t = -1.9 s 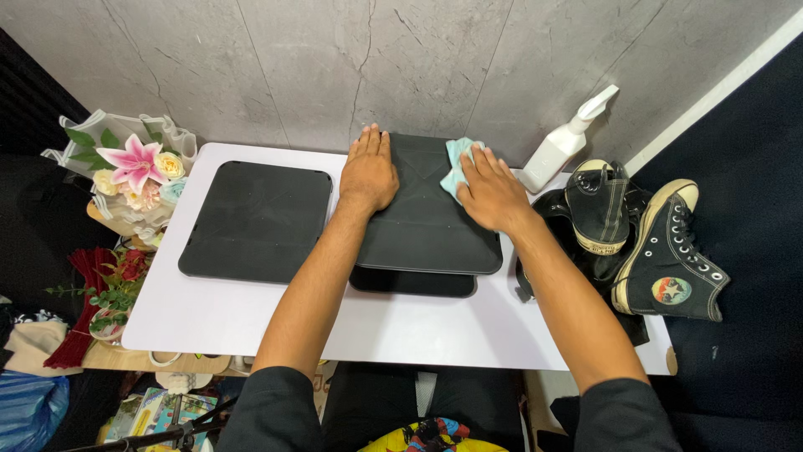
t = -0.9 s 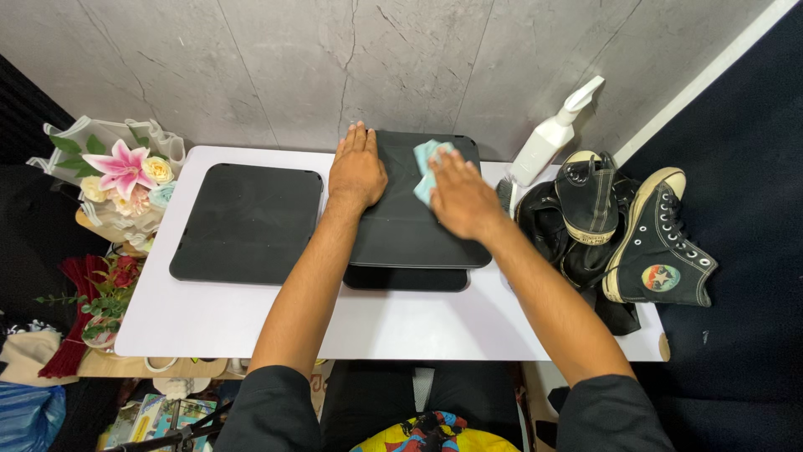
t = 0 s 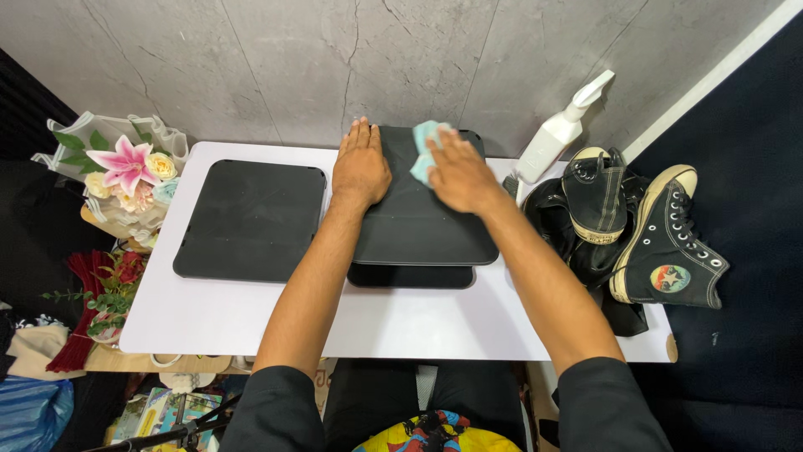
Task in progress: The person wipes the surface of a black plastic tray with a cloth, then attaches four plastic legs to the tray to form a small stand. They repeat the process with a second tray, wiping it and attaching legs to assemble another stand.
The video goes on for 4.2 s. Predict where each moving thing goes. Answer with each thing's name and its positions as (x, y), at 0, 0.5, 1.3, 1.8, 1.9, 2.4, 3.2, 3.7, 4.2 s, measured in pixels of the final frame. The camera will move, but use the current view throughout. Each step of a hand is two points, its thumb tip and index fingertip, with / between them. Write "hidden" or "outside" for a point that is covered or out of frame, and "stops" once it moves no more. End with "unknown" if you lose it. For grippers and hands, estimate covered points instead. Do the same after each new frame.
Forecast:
light blue cloth: (429, 151) (414, 250) (516, 242) (504, 258) (503, 258) (487, 196) (347, 139) (352, 137) (414, 137)
black tiered tray stand: (420, 197) (420, 197) (400, 195) (388, 195) (387, 195) (385, 194) (378, 199) stops
left hand: (379, 157)/(370, 126) (376, 157)/(369, 126) (353, 151)/(352, 124) (341, 148)/(340, 124) (340, 149)/(340, 124) (340, 150)/(328, 117) (329, 154)/(313, 128) stops
right hand: (429, 168)/(431, 135) (435, 268)/(411, 251) (493, 240)/(491, 224) (468, 260)/(470, 238) (467, 264)/(470, 238) (485, 212)/(483, 190) (354, 156)/(339, 133) (356, 154)/(342, 128) (408, 150)/(402, 123)

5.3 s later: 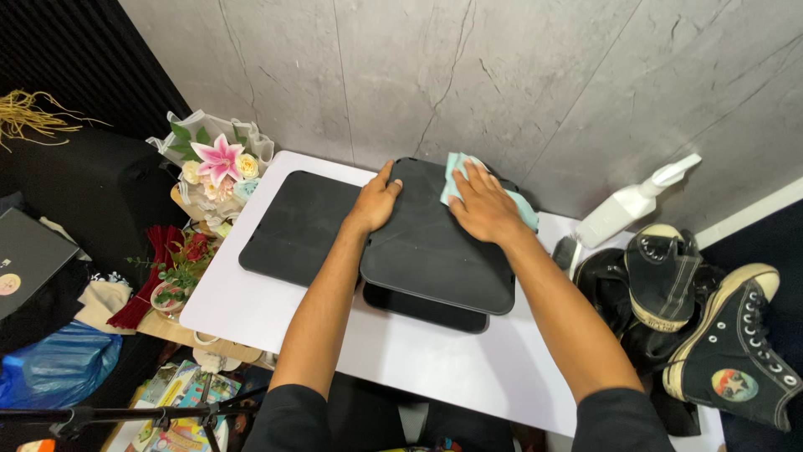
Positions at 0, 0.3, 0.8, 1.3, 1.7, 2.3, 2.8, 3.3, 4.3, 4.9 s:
light blue cloth: (474, 188) (441, 245) (503, 204) (470, 256) (485, 198) (497, 189) (446, 251) (488, 195) (450, 210) (547, 267)
right hand: (450, 197)/(457, 167) (401, 269)/(397, 230) (482, 212)/(491, 181) (438, 271)/(433, 232) (453, 197)/(461, 168) (481, 192)/(487, 163) (416, 270)/(406, 233) (450, 201)/(457, 170) (415, 227)/(413, 191) (539, 265)/(544, 246)

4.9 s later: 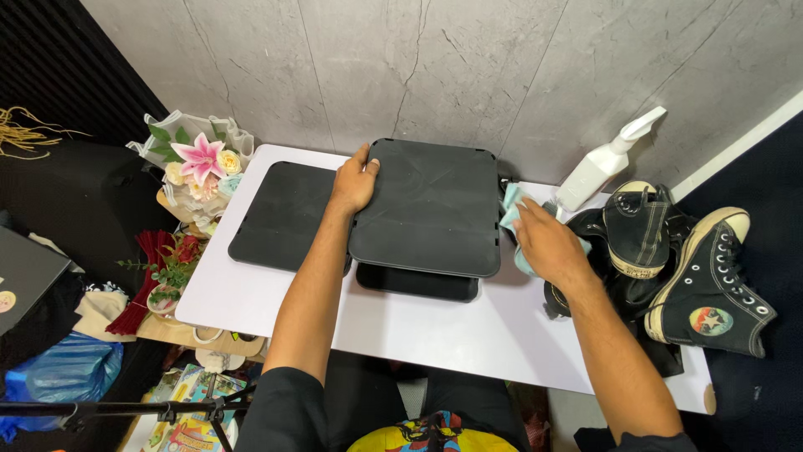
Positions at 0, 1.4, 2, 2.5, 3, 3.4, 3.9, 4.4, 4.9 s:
light blue cloth: (522, 223) (524, 255) stops
black plastic corner leg: hidden hidden hidden hidden hidden hidden hidden (410, 159) (451, 176)
black plastic corner leg: hidden hidden hidden hidden hidden hidden (505, 178) (450, 229) (442, 224)
flat black plastic leg: hidden hidden hidden hidden hidden hidden (491, 101) (383, 168) (411, 165)
left hand: (374, 159)/(363, 142) (257, 235)/(239, 233) (311, 182)/(299, 173) (371, 167)/(361, 154) (367, 168)/(357, 156) (366, 168)/(357, 156) (372, 170)/(362, 161) (349, 149)/(355, 139) (394, 157)/(373, 133)
right hand: (517, 225)/(521, 207) (393, 225)/(396, 194) (494, 182)/(501, 161) (497, 215)/(512, 187) (489, 211)/(508, 191) (499, 186)/(529, 167) (497, 131)/(515, 91) (414, 190)/(421, 153) (436, 163)/(449, 126)

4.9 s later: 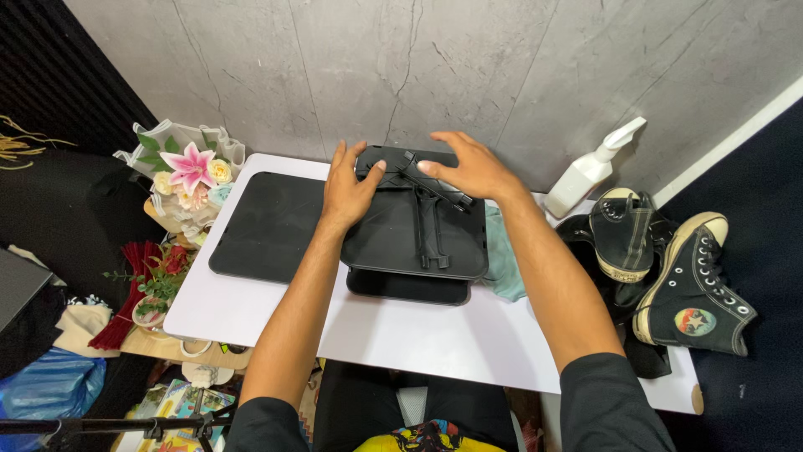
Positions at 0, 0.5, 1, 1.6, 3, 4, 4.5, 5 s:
black plastic corner leg: (437, 183) (431, 174) (432, 173) (482, 128) stops
left hand: (381, 166)/(361, 143) (408, 184)/(409, 173) (410, 191)/(411, 179) (418, 201)/(420, 190) (417, 202)/(420, 187) (413, 203)/(414, 193) (408, 207)/(413, 196) (400, 197)/(404, 188)
right hand: (422, 170)/(434, 135) (453, 181)/(457, 169) (454, 190)/(457, 180) (509, 121)/(516, 111) (492, 107)/(492, 99) (489, 113)/(494, 104) (487, 115)/(494, 115) (470, 135)/(480, 106)

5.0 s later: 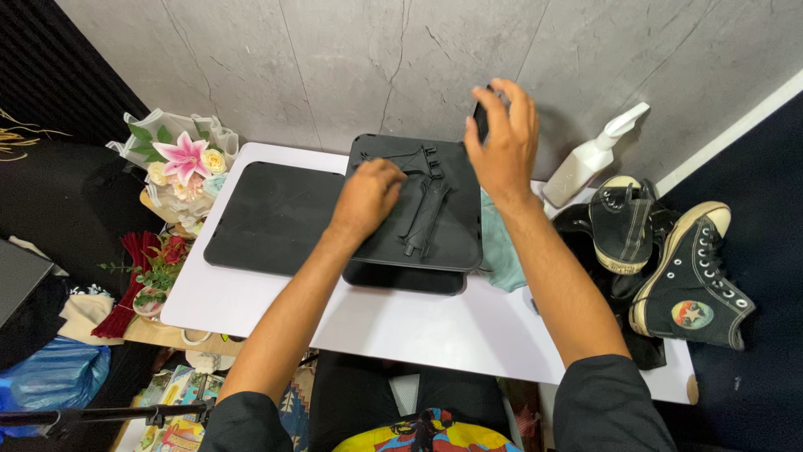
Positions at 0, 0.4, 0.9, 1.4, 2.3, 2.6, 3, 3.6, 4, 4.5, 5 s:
black plastic corner leg: (425, 217) (426, 226) (421, 224) (414, 165) (353, 99) (354, 98) (357, 102) (356, 100) (353, 87) stops
left hand: (396, 189)/(401, 180) (376, 191)/(372, 169) (393, 206)/(399, 179) (411, 182)/(405, 157) (357, 118)/(347, 107) (358, 119)/(348, 103) (359, 121)/(351, 107) (358, 122)/(349, 106) (357, 112)/(348, 96) (359, 118)/(349, 106) (392, 194)/(375, 163)
right hand: (469, 125)/(480, 94) (435, 195)/(443, 176) (439, 185)/(437, 178) (413, 187)/(408, 184) (408, 215)/(401, 210) (408, 214)/(402, 209) (408, 214)/(401, 209) (409, 207)/(403, 203) (410, 192)/(404, 187) stops

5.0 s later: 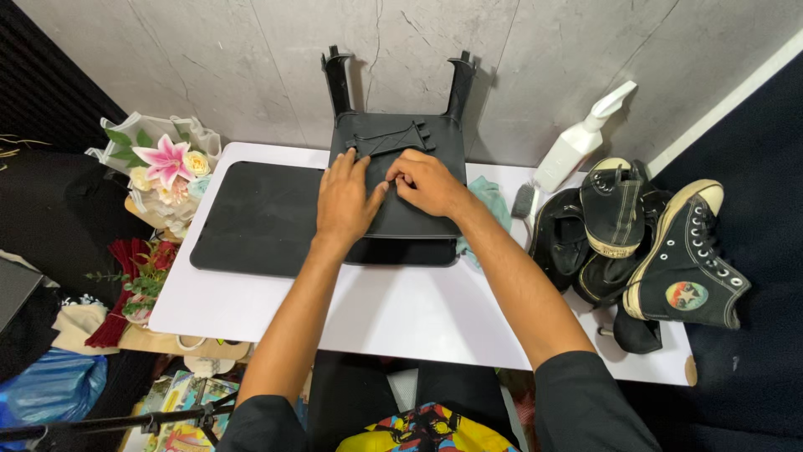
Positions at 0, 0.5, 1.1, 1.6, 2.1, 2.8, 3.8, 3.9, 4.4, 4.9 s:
flat black plastic leg: (390, 141) (399, 148) (394, 178) (395, 178) (393, 172) (406, 170) (490, 153) (490, 155) (489, 162) (483, 168)
left hand: (383, 186)/(363, 156) (387, 189)/(374, 161) (377, 195)/(367, 162) (374, 197)/(365, 164) (371, 198)/(363, 166) (387, 189)/(374, 155) (430, 215)/(421, 186) (431, 217)/(423, 189) stops
right hand: (398, 183)/(390, 178) (426, 197)/(422, 179) (420, 189)/(426, 148) (416, 191)/(417, 160) (414, 193)/(415, 166) (436, 184)/(435, 151) (487, 162)/(497, 117) (487, 166)/(497, 121) (484, 180)/(498, 134) (474, 191)/(484, 149)

